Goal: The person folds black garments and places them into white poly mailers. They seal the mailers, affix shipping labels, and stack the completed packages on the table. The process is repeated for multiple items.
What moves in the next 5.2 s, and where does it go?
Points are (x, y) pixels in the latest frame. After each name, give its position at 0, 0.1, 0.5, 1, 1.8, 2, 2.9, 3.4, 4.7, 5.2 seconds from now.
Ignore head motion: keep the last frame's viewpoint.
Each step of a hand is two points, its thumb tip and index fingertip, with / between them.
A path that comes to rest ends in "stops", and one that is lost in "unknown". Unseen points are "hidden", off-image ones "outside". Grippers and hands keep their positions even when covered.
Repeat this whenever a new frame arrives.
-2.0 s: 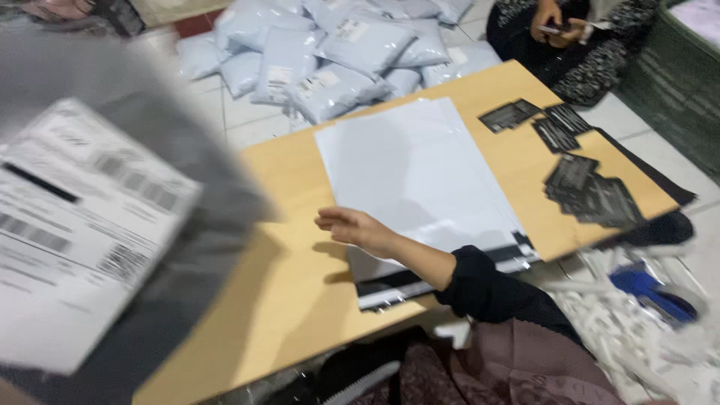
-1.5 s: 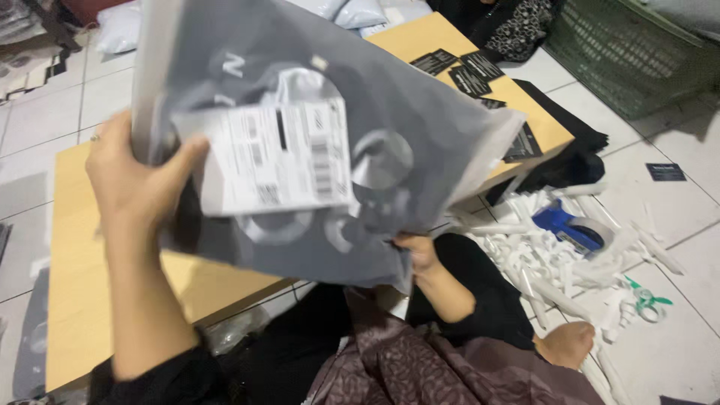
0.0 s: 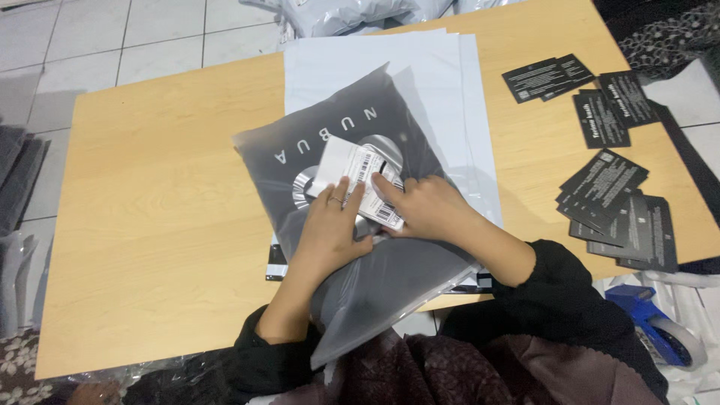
white shipping label: (360, 182) (362, 184) (367, 183) (390, 170) (399, 148) (412, 156) (403, 167) (403, 168) (501, 120) (511, 123)
left hand: (371, 242)/(359, 183) (366, 234)/(361, 183) (363, 246)/(359, 185) (377, 243)/(366, 194) (365, 202)/(362, 189) (371, 207)/(368, 191) (379, 211)/(381, 208) (378, 212)/(381, 207) (376, 239)/(358, 187) (368, 244)/(358, 194)
right hand: (388, 233)/(380, 177) (390, 221)/(378, 176) (381, 231)/(384, 170) (442, 154)/(429, 139) (453, 140)/(409, 145) (420, 179)/(411, 159) (415, 198)/(405, 176) (414, 200)/(406, 174) (515, 134)/(527, 108) (397, 292)/(390, 251)

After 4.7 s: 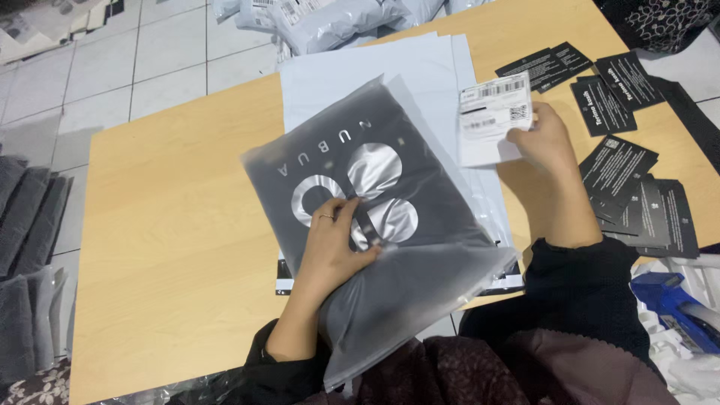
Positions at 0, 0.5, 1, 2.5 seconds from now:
dark garment in frosted zip bag: (369, 223) (366, 223) (360, 218) (352, 216)
white shipping label: (495, 119) (509, 125) stops
left hand: (377, 248)/(355, 199) (370, 254)/(357, 206) (359, 242)/(356, 207) (276, 241)/(281, 248)
right hand: (511, 131)/(520, 105) (402, 300)/(391, 260) (381, 292)/(382, 267) (425, 202)/(455, 202)

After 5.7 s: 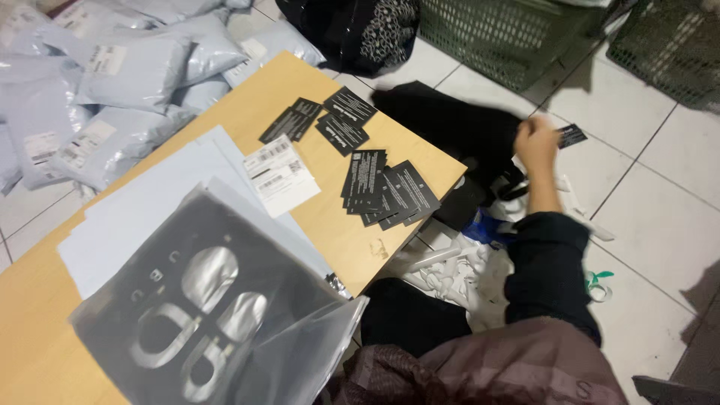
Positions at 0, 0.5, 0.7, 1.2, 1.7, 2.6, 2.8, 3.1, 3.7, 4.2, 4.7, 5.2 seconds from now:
dark garment in frosted zip bag: hidden (230, 319) (252, 343) (109, 363) stops
black tote bag with logo: (461, 129) (315, 154) (39, 271) (179, 368) (155, 362) outside outside (229, 358) (215, 356) (182, 291) (198, 303) (231, 324)
right hand: (520, 118)/(520, 113) (267, 54)/(258, 27) (186, 108)/(183, 81) (345, 238)/(329, 240) (314, 352)/(287, 302) outside (232, 371)/(236, 357) (200, 310)/(204, 296) (189, 292)/(196, 275) (248, 213)/(265, 211) (264, 247)/(268, 241) (228, 225)/(250, 214)

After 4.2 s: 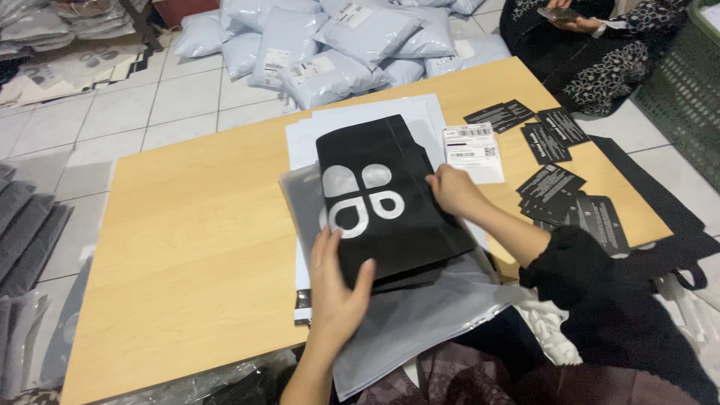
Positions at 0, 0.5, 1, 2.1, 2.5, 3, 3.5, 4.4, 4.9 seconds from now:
black tote bag with logo: (388, 202) (387, 219) (402, 248) (397, 255) (393, 253) stops
black thank-you card: (554, 183) (554, 183) (554, 183) (554, 183) (554, 183) (546, 183) (555, 188) (519, 209) (419, 221)
left hand: (366, 261)/(333, 230) (389, 255)/(352, 225) (412, 277)/(386, 264) (407, 263)/(378, 222) (405, 264)/(375, 222) (404, 264)/(373, 224) (406, 265)/(375, 224) (407, 259)/(374, 219) (406, 262)/(369, 223)
right hand: (427, 175)/(438, 181) (428, 209)/(430, 206) (410, 177)/(425, 177) (461, 196)/(474, 203) (533, 190)/(577, 172) (538, 191)/(566, 176) (552, 192)/(573, 173) (504, 204)/(509, 175) (408, 201)/(423, 195)

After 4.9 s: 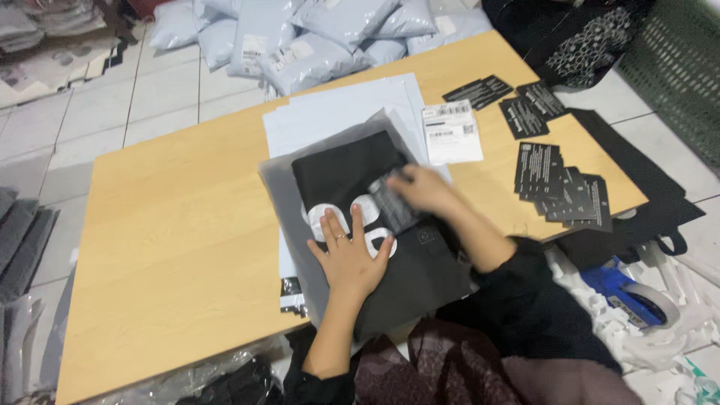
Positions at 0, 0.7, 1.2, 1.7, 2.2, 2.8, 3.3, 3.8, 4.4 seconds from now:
dark garment in frosted zip bag: (292, 219) (359, 225) (361, 214) (366, 217) (361, 212) (350, 282) (359, 284) (400, 214) (466, 310)
black tote bag with logo: (377, 231) (575, 220) (610, 299) (609, 294) (600, 272) (380, 199) (376, 223) (438, 156) (496, 199)
black thank-you card: (396, 200) hidden hidden hidden hidden (384, 190) (369, 222) hidden hidden
white poly mailer: (338, 113) (338, 113) (338, 113) (338, 113) (338, 113) (338, 113) (338, 113) (338, 113) (341, 160)
left hand: (388, 243)/(350, 207) (362, 257)/(331, 217) (357, 239)/(339, 206) (360, 250)/(343, 211) (359, 238)/(339, 216) (307, 231)/(290, 227) (345, 227)/(310, 222) (408, 280)/(412, 262) (321, 263)/(328, 245)
right hand: (388, 183)/(404, 175) (562, 221)/(550, 196) (603, 263)/(605, 250) (597, 265)/(600, 244) (581, 246)/(586, 207) (397, 184)/(412, 167) (375, 214)/(397, 184) (419, 210)/(438, 170) (517, 309)/(521, 256)

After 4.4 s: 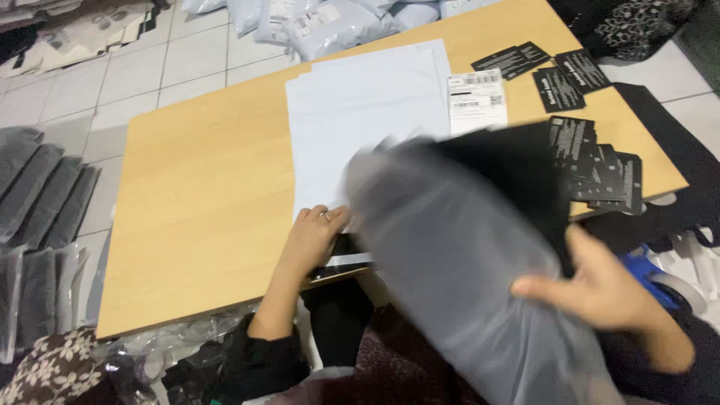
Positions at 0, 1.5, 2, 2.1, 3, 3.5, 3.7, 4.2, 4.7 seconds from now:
dark garment in frosted zip bag: (472, 281) (411, 276) (399, 276) (406, 280) (383, 266) (405, 275) (414, 268) (411, 272) (377, 218)
black tote bag with logo: (518, 174) (412, 258) (450, 269) (452, 262) (430, 236) (408, 234) (416, 237) (412, 212) (383, 158)
black thank-you card: hidden hidden (415, 278) (421, 288) (394, 253) (378, 208) (377, 210) (363, 198) (339, 141)
white poly mailer: (362, 129) (346, 126) (360, 128) (359, 126) (358, 113) (366, 119) (361, 127) (353, 121) (360, 92)
left hand: (335, 229)/(343, 213) (328, 187)/(325, 174) (360, 202)/(340, 196) (386, 216)/(361, 200) (380, 156)/(386, 148) (337, 191)/(338, 168) (320, 244)/(297, 236) (339, 274)/(336, 276) (309, 120)/(320, 128)
right hand: (526, 287)/(537, 235) (393, 223)/(404, 180) (445, 213)/(452, 186) (451, 201)/(453, 177) (387, 252)/(382, 186) (377, 177)/(372, 166) (394, 180)/(390, 173) (477, 176)/(472, 174) (446, 164)/(438, 169)

